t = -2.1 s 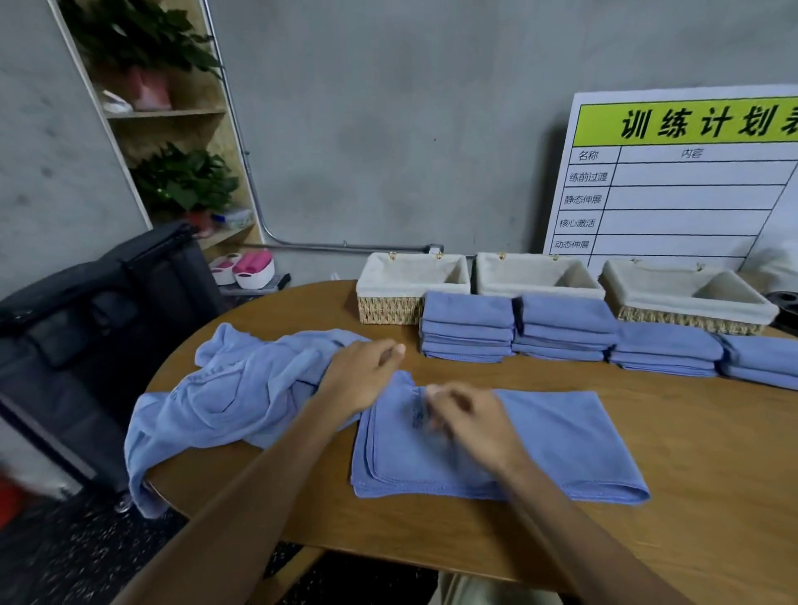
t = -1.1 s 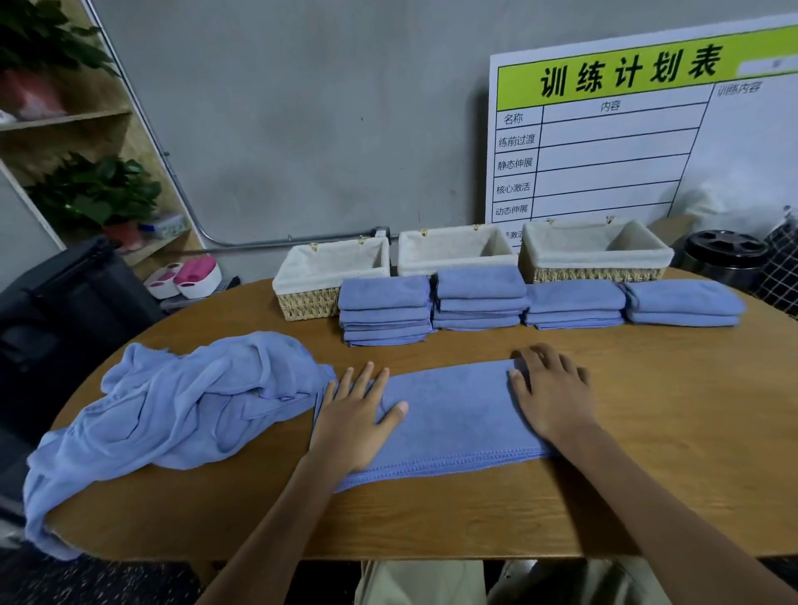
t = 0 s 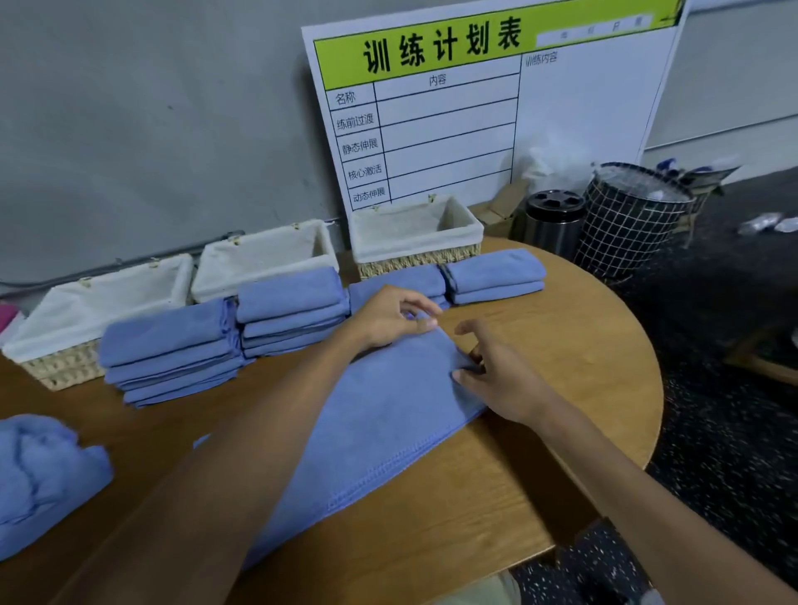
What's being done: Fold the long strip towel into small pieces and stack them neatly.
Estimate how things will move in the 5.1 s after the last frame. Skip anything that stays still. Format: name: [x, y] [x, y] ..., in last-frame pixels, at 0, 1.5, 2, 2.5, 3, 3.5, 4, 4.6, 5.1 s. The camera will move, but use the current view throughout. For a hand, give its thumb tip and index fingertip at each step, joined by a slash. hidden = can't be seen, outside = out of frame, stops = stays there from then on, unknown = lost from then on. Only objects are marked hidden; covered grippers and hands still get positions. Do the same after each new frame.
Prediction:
blue towel: [368, 424] [284, 470] [276, 459] [256, 433] [209, 488] [243, 475] [319, 370] [398, 275] [395, 276]
left hand: [434, 324]/[438, 316] [260, 479]/[250, 404] [225, 395]/[226, 357] [212, 377]/[212, 360] [140, 427]/[157, 417] [203, 482]/[213, 419] [277, 358]/[267, 323] [374, 272]/[363, 231] [372, 273]/[359, 251]
right hand: [453, 370]/[456, 337] [299, 443]/[336, 393] [288, 415]/[280, 392] [271, 359]/[270, 349] [230, 465]/[220, 441] [234, 458]/[287, 411] [345, 338]/[357, 310] [413, 262]/[432, 225] [409, 262]/[428, 230]

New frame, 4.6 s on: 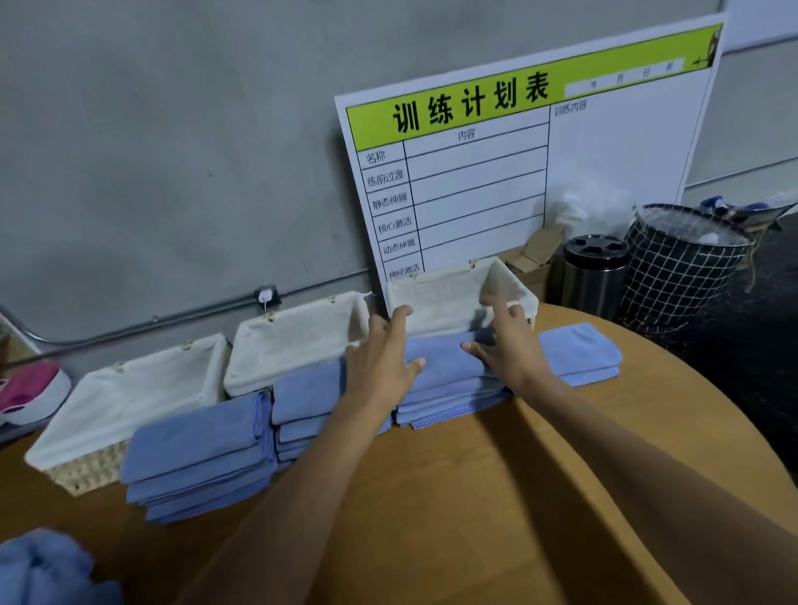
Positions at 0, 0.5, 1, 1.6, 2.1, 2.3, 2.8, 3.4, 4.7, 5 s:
blue towel: [44, 571] [44, 571] [44, 571] [100, 568] [90, 581] [87, 579] [112, 568] [201, 524] [354, 396] [347, 373]
left hand: [421, 357]/[408, 312] [418, 358]/[403, 334] [302, 456]/[305, 460] outside outside outside outside outside outside outside
right hand: [463, 343]/[482, 301] [459, 344]/[478, 307] [400, 409]/[401, 398] outside outside outside outside [65, 481]/[51, 499] [394, 256]/[544, 275] [412, 261]/[510, 293]

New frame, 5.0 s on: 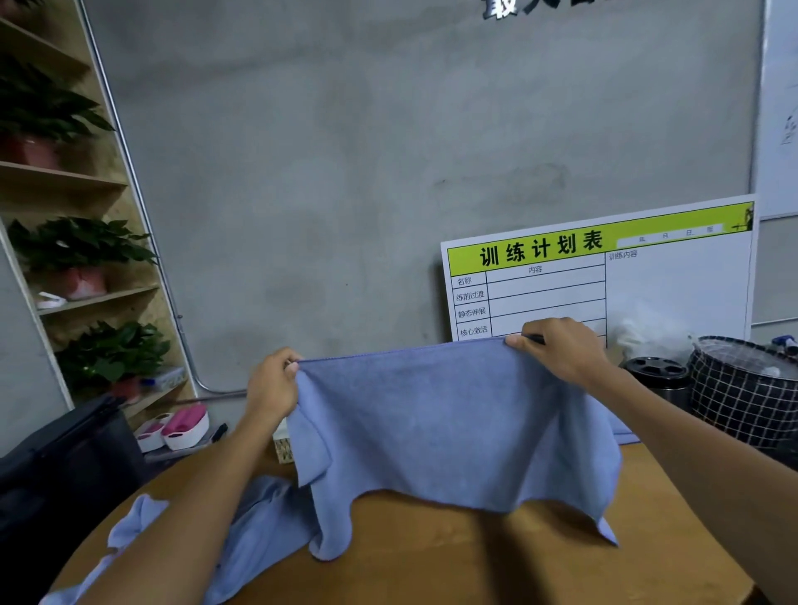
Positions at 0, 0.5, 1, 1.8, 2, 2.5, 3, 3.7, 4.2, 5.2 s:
blue towel: [443, 424] [437, 411] [446, 436] [434, 512] [429, 517] [435, 550] [434, 537] [436, 538] [447, 533] [480, 526]
left hand: [288, 367]/[299, 371] [301, 355]/[294, 368] [279, 344]/[269, 352] [332, 457]/[324, 465] [325, 461]/[316, 469] [328, 565]/[320, 553] [296, 559]/[312, 547] [268, 588]/[313, 547] [384, 521]/[408, 515] [609, 465]/[624, 462]
right hand: [508, 335]/[544, 350] [506, 327]/[558, 341] [530, 300]/[596, 305] [500, 429]/[532, 441] [511, 432]/[543, 447] [542, 511]/[556, 517] [549, 505]/[558, 509] [557, 511]/[574, 523] [602, 511]/[613, 519] [621, 498]/[640, 500]

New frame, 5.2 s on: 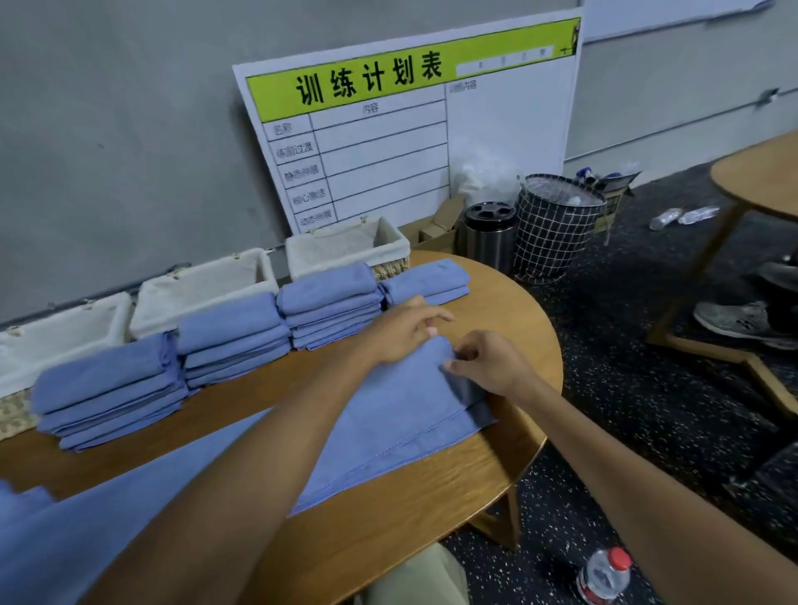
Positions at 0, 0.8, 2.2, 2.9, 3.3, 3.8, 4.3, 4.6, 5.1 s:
blue towel: [268, 462] [311, 453] [219, 480] [197, 492] [216, 490] [216, 488] [217, 481] [210, 484] [233, 479]
left hand: [433, 331]/[448, 323] [447, 328]/[438, 332] [400, 428]/[390, 435] [396, 378]/[399, 363] [407, 411]/[386, 369] [342, 454]/[312, 402] [313, 465]/[279, 414] [294, 476]/[260, 428] [131, 503]/[157, 486]
right hand: [444, 364]/[462, 360] [447, 348]/[459, 345] [482, 363]/[475, 356] [417, 360]/[414, 356] [403, 381]/[403, 345] [406, 376]/[402, 346] [358, 403]/[349, 371] [343, 407]/[333, 375] [253, 455]/[259, 438]

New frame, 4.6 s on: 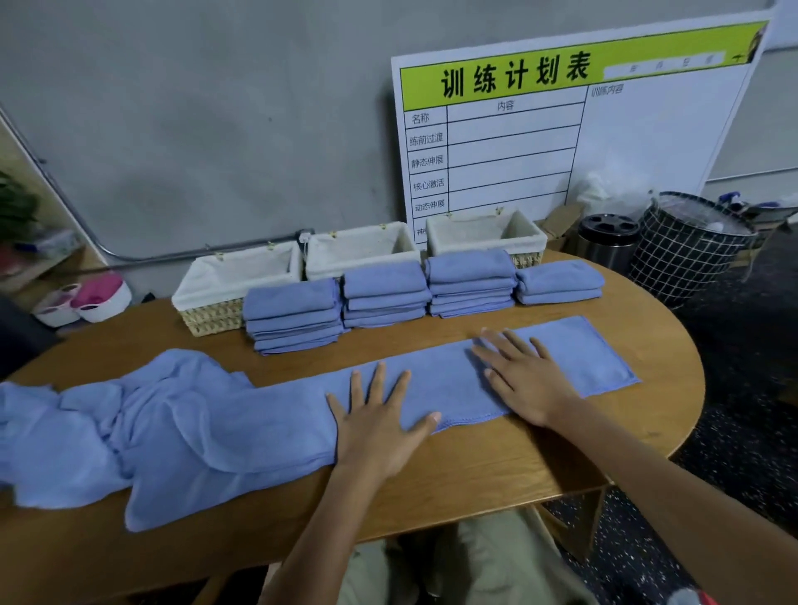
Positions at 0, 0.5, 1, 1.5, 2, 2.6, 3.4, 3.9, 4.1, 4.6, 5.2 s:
blue towel: [368, 402] [386, 402] [371, 405] [358, 411] [367, 411] [376, 405] [385, 404] [393, 401] [388, 405] [390, 404] [396, 403]
left hand: [438, 412]/[406, 369] [328, 394]/[340, 389] [179, 409]/[192, 397] [158, 406]/[151, 418] [128, 469]/[112, 467] [158, 411]/[153, 404] [225, 453]/[230, 407] [267, 453]/[265, 402] [307, 417]/[300, 377] [340, 423]/[326, 379] [385, 407]/[368, 366]
right hand: [488, 367]/[470, 341] [410, 386]/[406, 376] [234, 469]/[245, 445] [219, 463]/[229, 459] [218, 458]/[228, 458] [248, 423]/[259, 408] [293, 459]/[284, 402] [334, 419]/[329, 379] [330, 424]/[328, 378] [359, 417]/[356, 371] [425, 400]/[421, 356]

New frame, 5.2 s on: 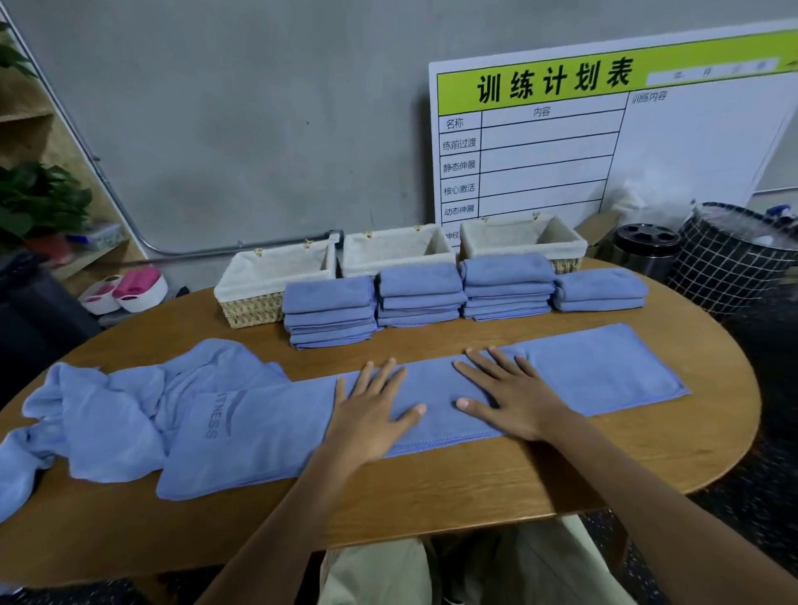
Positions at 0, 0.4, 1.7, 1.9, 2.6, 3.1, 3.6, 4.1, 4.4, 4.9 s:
blue towel: [430, 403] [431, 402] [420, 404] [420, 402] [434, 406] [440, 398] [412, 407] [329, 419] [318, 425] [335, 421]
left hand: [419, 406]/[401, 365] [437, 400]/[418, 361] [477, 399]/[453, 359] [484, 387]/[458, 357] [625, 327]/[627, 324] [629, 310]/[632, 295] [461, 260]/[486, 267] [174, 278]/[239, 306] [180, 342]/[206, 368] [355, 400]/[345, 371]
right hand: [461, 402]/[455, 358] [480, 393]/[471, 355] [575, 368]/[569, 341] [618, 369]/[600, 340] [635, 354]/[642, 341] [657, 342]/[672, 358] [505, 318]/[512, 328] [239, 382]/[259, 389] [179, 422]/[200, 448] [349, 397]/[351, 373]

